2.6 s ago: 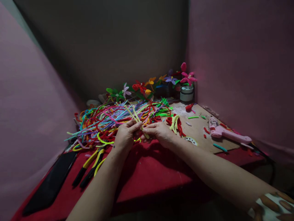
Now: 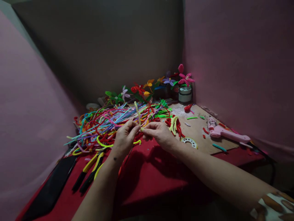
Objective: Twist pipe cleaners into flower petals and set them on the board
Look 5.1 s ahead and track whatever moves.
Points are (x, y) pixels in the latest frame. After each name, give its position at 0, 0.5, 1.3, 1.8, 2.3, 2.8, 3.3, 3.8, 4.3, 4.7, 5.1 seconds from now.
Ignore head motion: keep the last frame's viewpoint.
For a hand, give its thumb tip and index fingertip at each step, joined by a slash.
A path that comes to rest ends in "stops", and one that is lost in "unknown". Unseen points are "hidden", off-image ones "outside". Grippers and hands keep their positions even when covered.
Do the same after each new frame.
pale yellow pipe cleaner: (140, 123) (143, 124) (142, 136) (141, 135) (143, 134) (143, 134) (141, 134) (143, 135) (147, 128) (151, 125) (149, 126)
left hand: (140, 127)/(140, 130) (140, 131)/(138, 137) (142, 130)/(141, 132) (142, 129)/(142, 130) (142, 129)/(142, 132) (142, 129)/(142, 132) (141, 127)/(139, 132) (143, 127)/(141, 131) (144, 127)/(143, 127) (149, 136)/(153, 134) (147, 132)/(149, 130)
right hand: (141, 129)/(143, 134) (145, 129)/(139, 126) (142, 135)/(143, 138) (140, 134)/(143, 139) (140, 136)/(142, 139) (141, 137)/(144, 141) (139, 138)/(141, 142) (140, 130)/(141, 138) (144, 130)/(145, 132) (149, 124)/(150, 124) (148, 126)/(148, 127)

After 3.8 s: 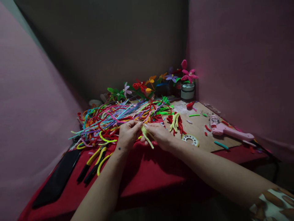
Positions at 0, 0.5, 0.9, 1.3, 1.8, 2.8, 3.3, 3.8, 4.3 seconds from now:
pale yellow pipe cleaner: (144, 131) (148, 124) (153, 121) (151, 122) (148, 123) stops
left hand: (144, 123)/(142, 127) (146, 123)/(145, 123) (150, 132)/(155, 130) (149, 128)/(151, 126) (146, 129)/(149, 130) (148, 128)/(145, 121) (149, 127)/(145, 128) (148, 129)/(147, 131) (150, 128)/(149, 121)
right hand: (142, 126)/(142, 133) (145, 126)/(147, 127) (150, 120)/(152, 120) (150, 122)/(150, 124) (149, 125)/(151, 130) (147, 124)/(147, 127) (146, 123)/(145, 125) (146, 127)/(147, 129) (147, 123)/(147, 127)

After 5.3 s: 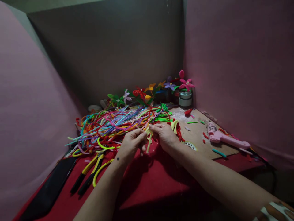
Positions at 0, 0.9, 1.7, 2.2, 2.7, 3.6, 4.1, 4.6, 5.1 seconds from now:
pale yellow pipe cleaner: (149, 131) (148, 132) (143, 126) (143, 126) (143, 128) (146, 129) (149, 134) stops
left hand: (148, 133)/(148, 140) (148, 135)/(147, 139) (145, 133)/(144, 135) (145, 134)/(144, 132) (145, 134)/(145, 131) (148, 138)/(146, 137) (146, 140)/(143, 141) (148, 134)/(147, 132) (151, 139)/(147, 143)
right hand: (148, 125)/(151, 132) (149, 124)/(153, 134) (147, 128)/(148, 128) (146, 129)/(146, 131) (145, 134)/(144, 138) (145, 130)/(144, 130) (148, 127)/(149, 129) (146, 128)/(148, 132) (148, 127)/(153, 133)

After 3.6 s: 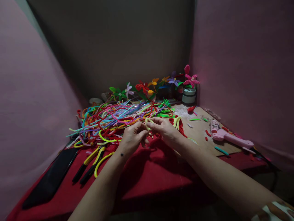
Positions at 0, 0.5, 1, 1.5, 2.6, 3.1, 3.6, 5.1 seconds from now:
pale yellow pipe cleaner: (148, 123) (151, 128) (150, 128) (151, 128) (145, 132) (145, 132) (146, 128) (147, 127)
left hand: (150, 132)/(148, 132) (148, 134)/(145, 136) (150, 129)/(149, 126) (153, 134)/(149, 138) (144, 128)/(144, 131) (145, 130)/(146, 130) (146, 127)/(145, 130) (150, 133)/(149, 127)
right hand: (148, 124)/(146, 124) (151, 121)/(152, 124) (149, 123)/(150, 126) (151, 121)/(156, 128) (143, 131)/(145, 140) (145, 133)/(146, 139) (144, 130)/(146, 136) (147, 131)/(149, 134)

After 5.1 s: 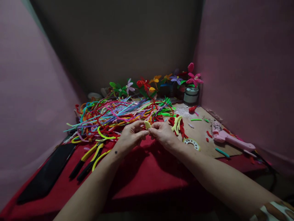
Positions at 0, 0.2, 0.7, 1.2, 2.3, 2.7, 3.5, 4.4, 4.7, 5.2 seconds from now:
pale yellow pipe cleaner: (147, 125) (148, 125) (150, 125) (153, 120) (154, 119) (155, 120) (150, 125) stops
left hand: (151, 132)/(150, 126) (150, 132)/(149, 127) (146, 130)/(147, 134) (145, 130)/(145, 131) (156, 129)/(156, 134) (159, 135)/(153, 140) (149, 127)/(148, 128) (147, 129)/(146, 126) (149, 129)/(148, 127) (148, 128)/(146, 132)
right hand: (147, 129)/(149, 133) (148, 129)/(150, 133) (147, 126)/(148, 130) (149, 122)/(151, 125) (150, 120)/(151, 121) (150, 121)/(153, 123) (147, 128)/(150, 131) stops

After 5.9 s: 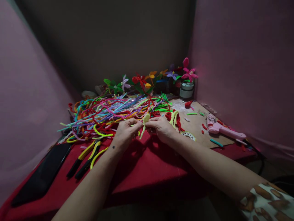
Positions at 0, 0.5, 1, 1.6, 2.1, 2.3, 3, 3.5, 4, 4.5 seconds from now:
pale yellow pipe cleaner: (146, 120) (145, 123) (142, 125) (145, 121) (146, 122) (147, 120) (148, 123) (148, 127) (147, 125) (149, 124)
left hand: (144, 122)/(141, 128) (145, 122)/(145, 121) (144, 123)/(144, 124) (142, 121)/(142, 124) (143, 127)/(141, 130) (144, 127)/(145, 128) (145, 127)/(145, 128) (144, 126)/(147, 127) (144, 127)/(142, 132) (143, 127)/(142, 131)
right hand: (145, 125)/(147, 127) (146, 129)/(150, 132) (144, 132)/(147, 133) (145, 126)/(148, 129) (145, 127)/(143, 127) (146, 125)/(145, 125) (147, 125)/(146, 129) (147, 125)/(150, 127) (145, 125)/(145, 129) (147, 124)/(147, 128)

